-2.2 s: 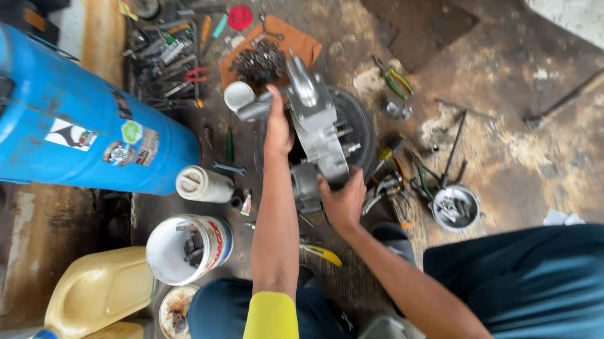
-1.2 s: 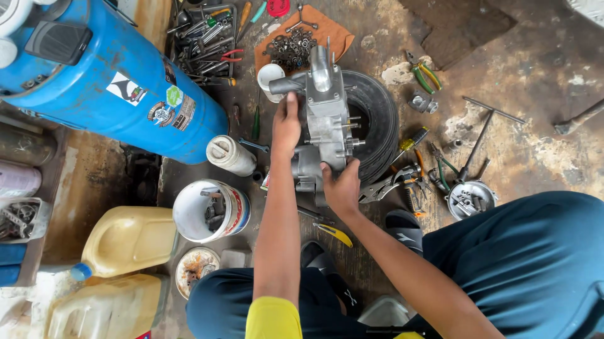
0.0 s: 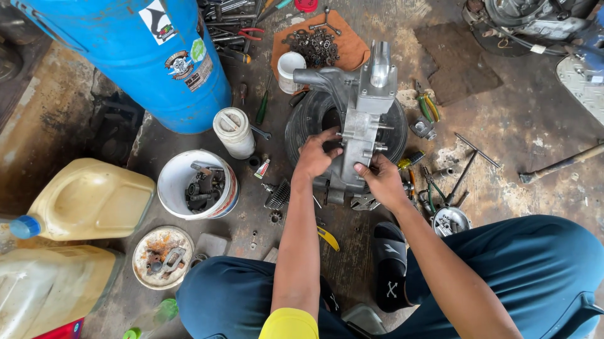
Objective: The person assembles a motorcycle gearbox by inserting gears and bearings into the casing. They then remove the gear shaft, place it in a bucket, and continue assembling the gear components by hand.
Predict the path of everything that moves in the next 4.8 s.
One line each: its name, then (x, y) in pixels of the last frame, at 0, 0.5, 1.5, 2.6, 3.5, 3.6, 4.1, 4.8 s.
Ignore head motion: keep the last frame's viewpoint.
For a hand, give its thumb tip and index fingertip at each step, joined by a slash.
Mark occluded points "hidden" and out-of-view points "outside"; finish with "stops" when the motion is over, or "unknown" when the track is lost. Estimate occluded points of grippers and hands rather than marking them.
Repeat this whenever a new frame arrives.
left hand: (340, 152)/(340, 134) (337, 151)/(336, 130) (357, 167)/(340, 142) (377, 165)/(345, 146) (378, 170)/(343, 150) stops
right hand: (354, 164)/(362, 166) (359, 168)/(365, 171) (388, 144)/(382, 158) (391, 140)/(381, 158) (387, 142)/(383, 151) (387, 144)/(384, 152) (383, 146)/(382, 151) (391, 143)/(389, 157)

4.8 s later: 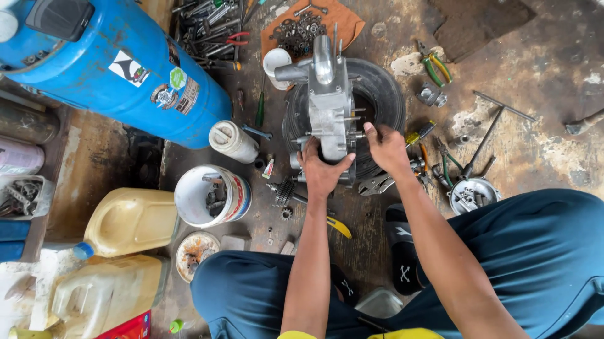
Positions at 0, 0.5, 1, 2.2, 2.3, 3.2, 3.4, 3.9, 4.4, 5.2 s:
left hand: (356, 155)/(322, 139) (354, 155)/(320, 139) (357, 157)/(323, 139) (316, 149)/(315, 142) (315, 150)/(315, 141) (340, 146)/(318, 150) (351, 149)/(320, 151) (353, 151)/(318, 151) (353, 150)/(319, 150) (347, 145)/(316, 148)

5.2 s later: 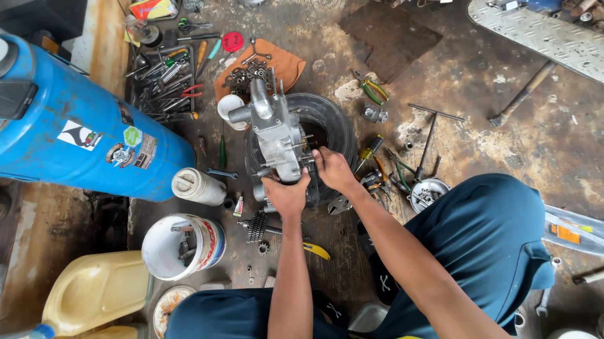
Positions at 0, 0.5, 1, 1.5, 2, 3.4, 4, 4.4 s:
right hand: (314, 153)/(321, 162) (316, 151)/(320, 162) (315, 151)/(317, 163) (313, 153)/(314, 167) (308, 157)/(308, 166) (319, 151)/(326, 157) stops

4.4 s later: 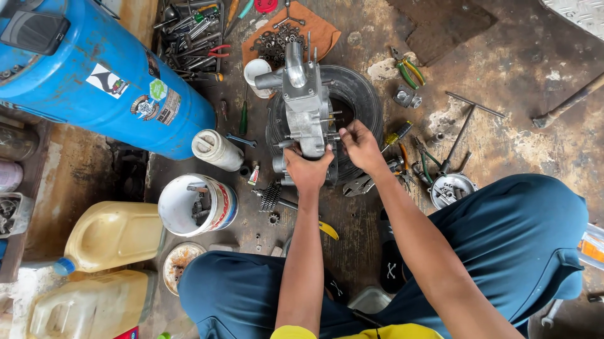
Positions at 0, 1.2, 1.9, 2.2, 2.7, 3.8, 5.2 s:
right hand: (343, 128)/(344, 139) (334, 148)/(335, 130) (334, 145)/(340, 141) (333, 145)/(339, 138) (337, 145)/(336, 133) (330, 141)/(340, 147) (337, 145)/(336, 134)

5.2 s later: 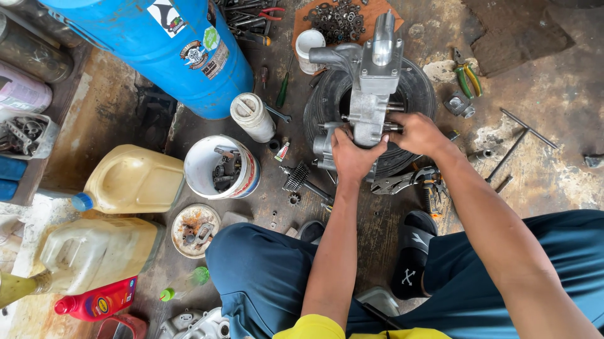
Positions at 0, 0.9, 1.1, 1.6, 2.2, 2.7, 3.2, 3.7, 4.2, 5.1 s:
silver aluminium gearbox casing: (371, 94) (378, 96) (381, 95) (379, 94) (379, 94) (380, 94) (377, 96) (380, 97) (406, 112) (406, 112)
steel gear cluster on shaft: (393, 127) (389, 130) (391, 129) (389, 129) (386, 128) (386, 127) (385, 138) (391, 146) (435, 169) (448, 204)
left hand: (388, 140)/(352, 138) (389, 140)/(353, 136) (389, 140)/(353, 136) (389, 141)/(352, 136) (385, 140)/(349, 138) (386, 140)/(349, 139) (384, 141)/(348, 140) (381, 140)/(347, 137) (354, 142)/(373, 147) (439, 215)/(410, 185)
right hand: (388, 138)/(389, 127) (382, 138)/(391, 135) (386, 134)/(392, 134) (385, 135)/(391, 138) (382, 134)/(390, 139) (384, 137)/(393, 138) (376, 141)/(385, 150) (403, 153)/(414, 157) (450, 184)/(459, 164) (459, 220)/(466, 189)

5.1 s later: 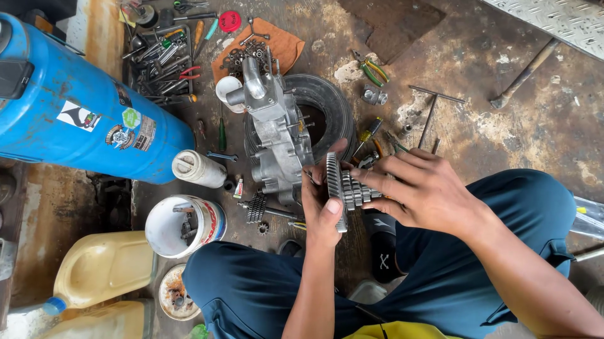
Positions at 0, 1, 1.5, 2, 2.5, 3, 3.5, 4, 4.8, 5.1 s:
silver aluminium gearbox casing: (273, 126) (273, 126) (273, 126) (273, 126) (273, 126) (273, 126) (273, 126) (273, 126) (291, 114) (286, 113)
steel gear cluster on shaft: (348, 191) (352, 204) (351, 209) (349, 206) (352, 204) (351, 197) (348, 192) (305, 196) (243, 190) (238, 183)
left hand: (338, 205)/(319, 184) (329, 220)/(323, 188) (304, 212)/(359, 159) (306, 212)/(346, 163) (321, 204)/(335, 185) (320, 186)/(331, 178) (319, 177)/(332, 169) (269, 189)/(291, 181) (222, 198)/(236, 190) (216, 191)/(233, 179)
right hand: (362, 202)/(356, 173) (383, 213)/(378, 200) (377, 245)/(391, 222) (377, 234)/(390, 209) (387, 218)/(391, 195) (379, 207)/(384, 181) (373, 199)/(377, 171) (324, 152)/(329, 131) (321, 108)/(329, 99) (317, 111)/(329, 102)

